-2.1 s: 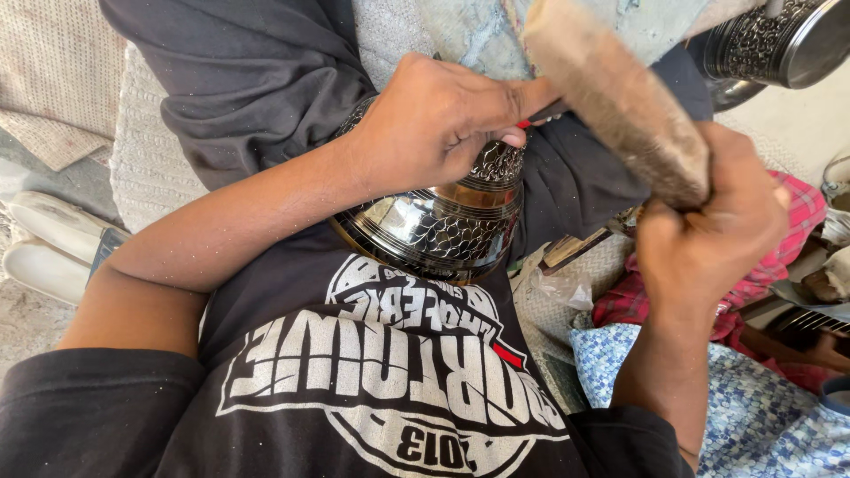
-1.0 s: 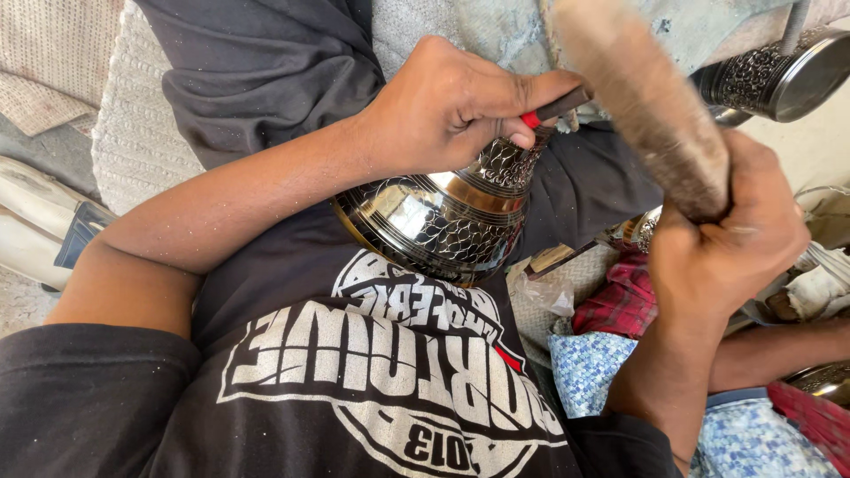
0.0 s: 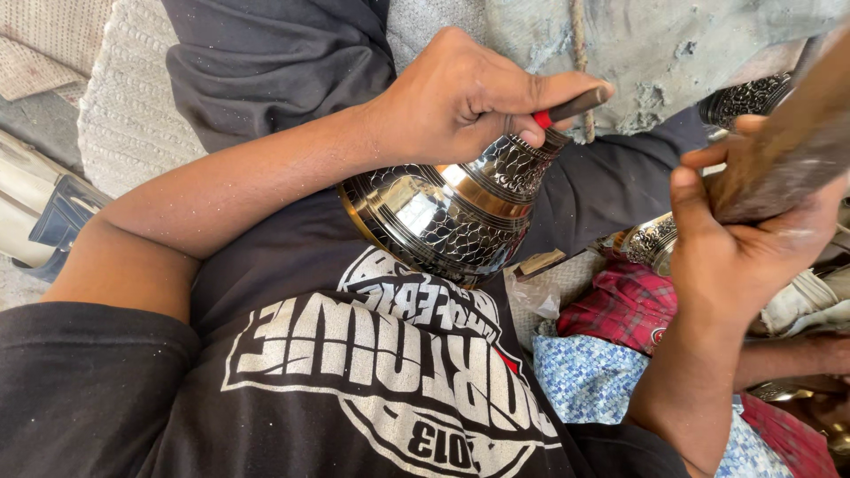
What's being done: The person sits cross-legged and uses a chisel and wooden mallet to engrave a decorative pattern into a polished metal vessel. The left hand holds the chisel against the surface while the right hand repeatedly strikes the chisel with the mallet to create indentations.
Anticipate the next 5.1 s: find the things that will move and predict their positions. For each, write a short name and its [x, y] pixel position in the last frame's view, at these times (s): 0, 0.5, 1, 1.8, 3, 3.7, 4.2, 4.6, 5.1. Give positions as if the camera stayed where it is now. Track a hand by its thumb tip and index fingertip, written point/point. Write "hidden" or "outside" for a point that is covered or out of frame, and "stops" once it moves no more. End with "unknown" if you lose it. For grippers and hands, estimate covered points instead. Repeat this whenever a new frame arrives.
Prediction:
wooden stick mallet: [793, 146] [772, 114] [661, 99] [800, 124] [705, 205] [626, 146] [625, 137] [610, 158] [619, 171]
small chisel with red band: [552, 116] [549, 109] [545, 106] [540, 101] [576, 188] [583, 186] [583, 183] [579, 183] [586, 186]
left hand: [507, 114]/[553, 113] [507, 103]/[567, 93] [507, 99]/[573, 75] [520, 105]/[563, 85] [539, 177]/[618, 169] [540, 178]/[630, 167] [547, 176]/[622, 165] [537, 177]/[609, 173] [541, 180]/[630, 172]
right hand: [683, 178]/[735, 138] [680, 152]/[762, 109] [709, 174]/[737, 141] [701, 172]/[745, 127] [619, 220]/[677, 210] [633, 198]/[658, 186] [631, 200]/[653, 188] [636, 207]/[659, 206] [627, 233]/[638, 226]

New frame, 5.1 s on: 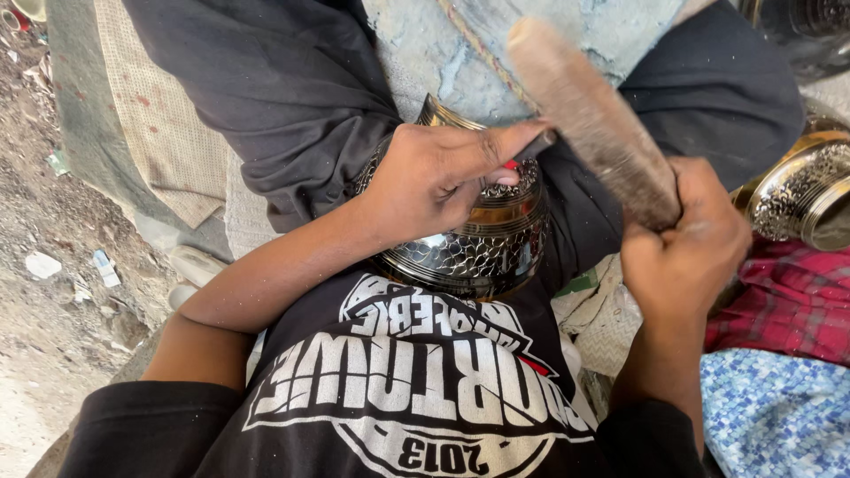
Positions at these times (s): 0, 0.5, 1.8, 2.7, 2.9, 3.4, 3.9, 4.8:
wooden stick mallet: [600, 130] [596, 126] [577, 124] [568, 108] [765, 125] [598, 117] [625, 151] [589, 138]
right hand: [643, 197]/[649, 184] [631, 154]/[668, 114] [660, 152]/[671, 123] [647, 141]/[686, 95] [649, 141]/[692, 95] [652, 167]/[682, 132] [677, 226]/[686, 197] [708, 184]/[714, 141]

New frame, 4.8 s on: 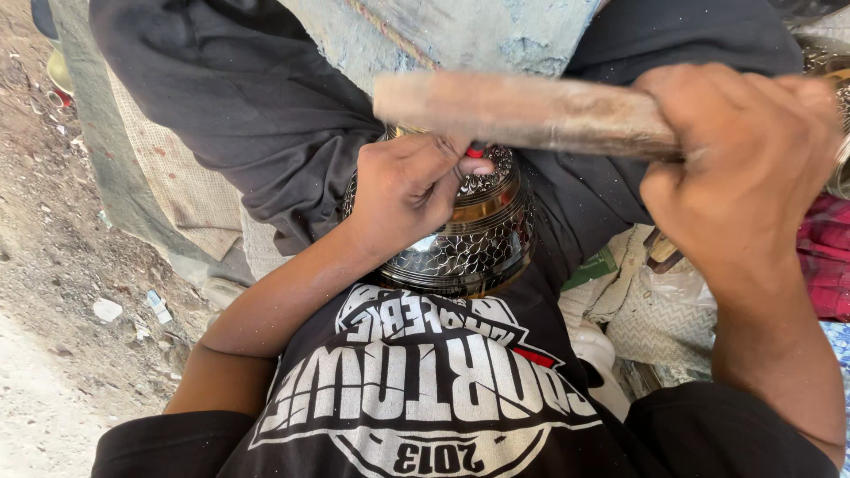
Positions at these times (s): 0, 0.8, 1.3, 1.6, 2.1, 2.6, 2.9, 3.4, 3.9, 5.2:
wooden stick mallet: [545, 114] [565, 142] [584, 133] [665, 82] [671, 80] [714, 74] [538, 95] [729, 37] [627, 38] outside
small chisel with red band: [474, 151] [478, 156] [484, 146] [484, 144] [482, 142] [479, 142] [473, 145] [449, 149] [444, 145] [442, 140]
left hand: [453, 157]/[490, 108] [469, 166]/[487, 122] [485, 153]/[500, 106] [463, 151]/[500, 100] [455, 154]/[494, 110] [453, 153]/[487, 114] [454, 153]/[479, 108] [434, 155]/[455, 103] [441, 159]/[451, 97] [405, 153]/[452, 99]
right hand: [679, 142]/[671, 94] [678, 207]/[673, 166] [697, 211]/[695, 160] [696, 159]/[706, 105] [674, 151]/[671, 99] [635, 131]/[650, 94] [660, 170]/[655, 135] [619, 112]/[648, 46] [603, 106]/[605, 74] [568, 110]/[588, 83]

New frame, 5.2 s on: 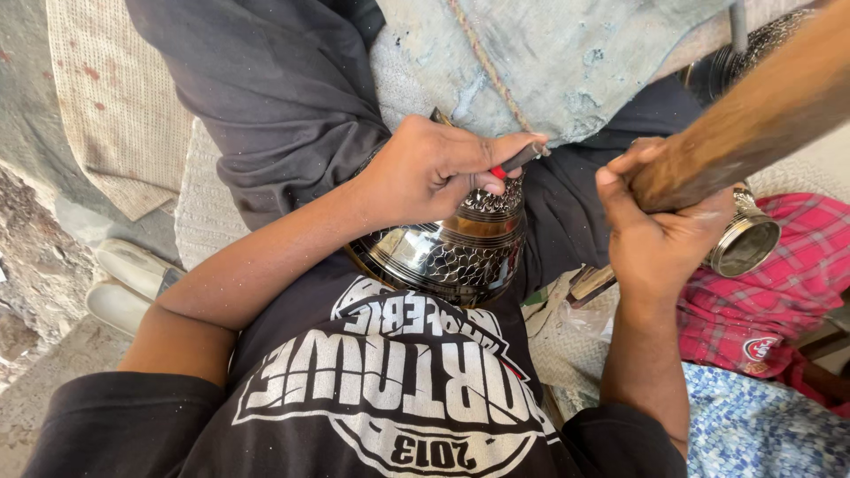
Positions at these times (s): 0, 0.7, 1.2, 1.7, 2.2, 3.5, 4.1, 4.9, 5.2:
wooden stick mallet: [750, 122] [685, 93] [687, 73] [564, 107] [577, 86] [585, 105] [569, 108] [733, 25] [533, 102]
small chisel with red band: [507, 167] [507, 165] [505, 156] [505, 157] [502, 156] [499, 154] [489, 156] stops
left hand: [462, 168]/[535, 139] [474, 173]/[526, 146] [483, 165]/[531, 131] [471, 155]/[518, 139] [479, 163]/[529, 124] [467, 157]/[526, 120] [461, 156]/[511, 127] [465, 151]/[505, 116] [460, 152]/[505, 112]
right hand: [609, 173]/[639, 160] [596, 172]/[628, 153] [658, 151]/[701, 110] [626, 160]/[629, 128] [622, 157]/[634, 118] [619, 171]/[635, 138] [647, 196]/[644, 161] [606, 152]/[622, 101] [623, 143]/[623, 112]

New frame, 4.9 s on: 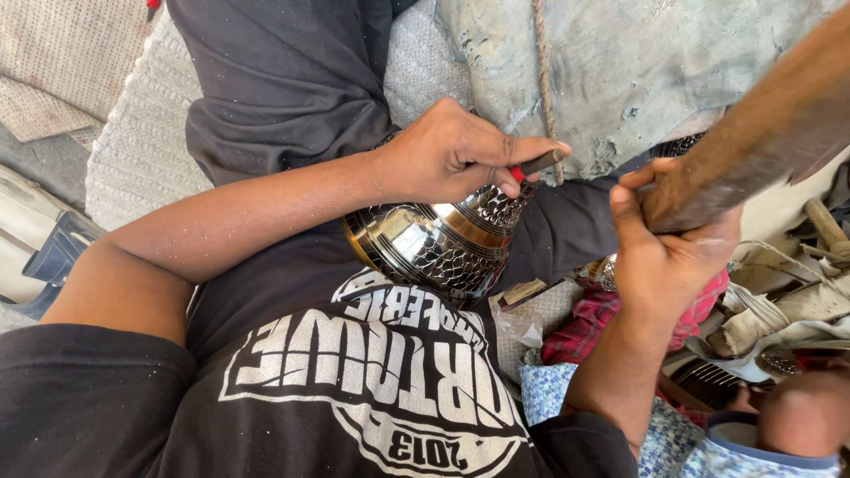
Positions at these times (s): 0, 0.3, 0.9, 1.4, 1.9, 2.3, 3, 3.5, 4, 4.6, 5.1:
wooden stick mallet: [757, 133] [570, 140] [735, 150] [620, 143] [665, 149] [577, 152] [709, 162] [599, 157] [576, 152] [634, 144] [680, 165]
small chisel with red band: [525, 170] [523, 172] [525, 170] [518, 189] [520, 188] stops
left hand: [494, 165]/[552, 146] [492, 165]/[558, 144] [490, 162]/[551, 147] [490, 185]/[553, 174] [502, 189]/[555, 169] [499, 179]/[546, 168] [492, 176]/[551, 165] [499, 179]/[554, 168] [500, 183]/[551, 168] [509, 182]/[556, 165] [501, 179]/[549, 166]
right hand: [626, 199]/[657, 163] [636, 195]/[649, 171] [624, 193]/[660, 168] [620, 224]/[641, 199] [595, 203]/[631, 188] [598, 215]/[618, 190] [597, 221]/[621, 201] [596, 208]/[635, 195] [598, 200]/[617, 191] [605, 204]/[637, 188] [604, 211]/[638, 196]

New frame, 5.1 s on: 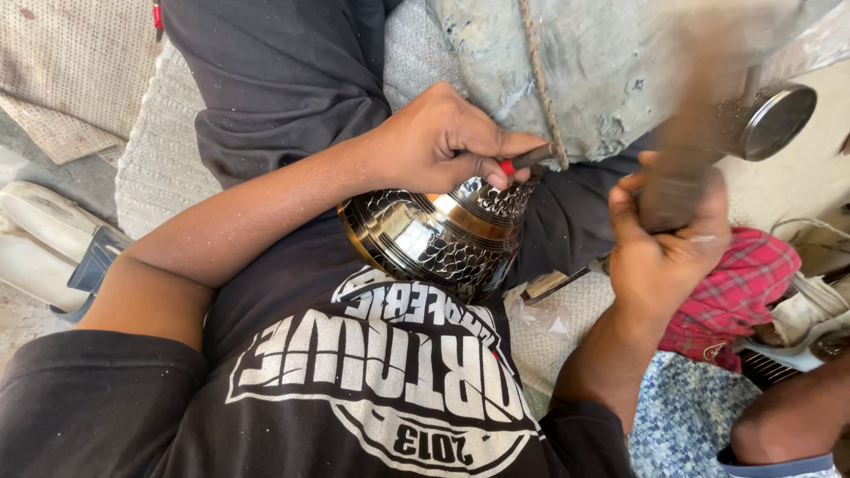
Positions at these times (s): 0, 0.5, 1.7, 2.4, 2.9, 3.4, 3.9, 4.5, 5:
wooden stick mallet: [691, 133] [607, 162] [679, 229] [571, 179] [569, 177] [665, 203] [566, 200] [525, 224] [549, 210]
small chisel with red band: [515, 165] [507, 169] [511, 190] [510, 193] [508, 192] [512, 191] [460, 136] [431, 130] [424, 99]
left hand: [495, 163]/[543, 145] [492, 168]/[534, 148] [494, 192]/[545, 173] [493, 197]/[538, 180] [486, 186]/[531, 181] [491, 189]/[544, 179] [466, 150]/[489, 97] [480, 102]/[487, 78] [449, 102]/[454, 48]
right hand: [612, 190]/[645, 170] [610, 216]/[639, 199] [588, 235]/[633, 215] [565, 230]/[596, 212] [573, 233]/[594, 222] [564, 230]/[592, 221] [534, 256]/[557, 241] [480, 287]/[485, 276] [507, 256]/[503, 241]

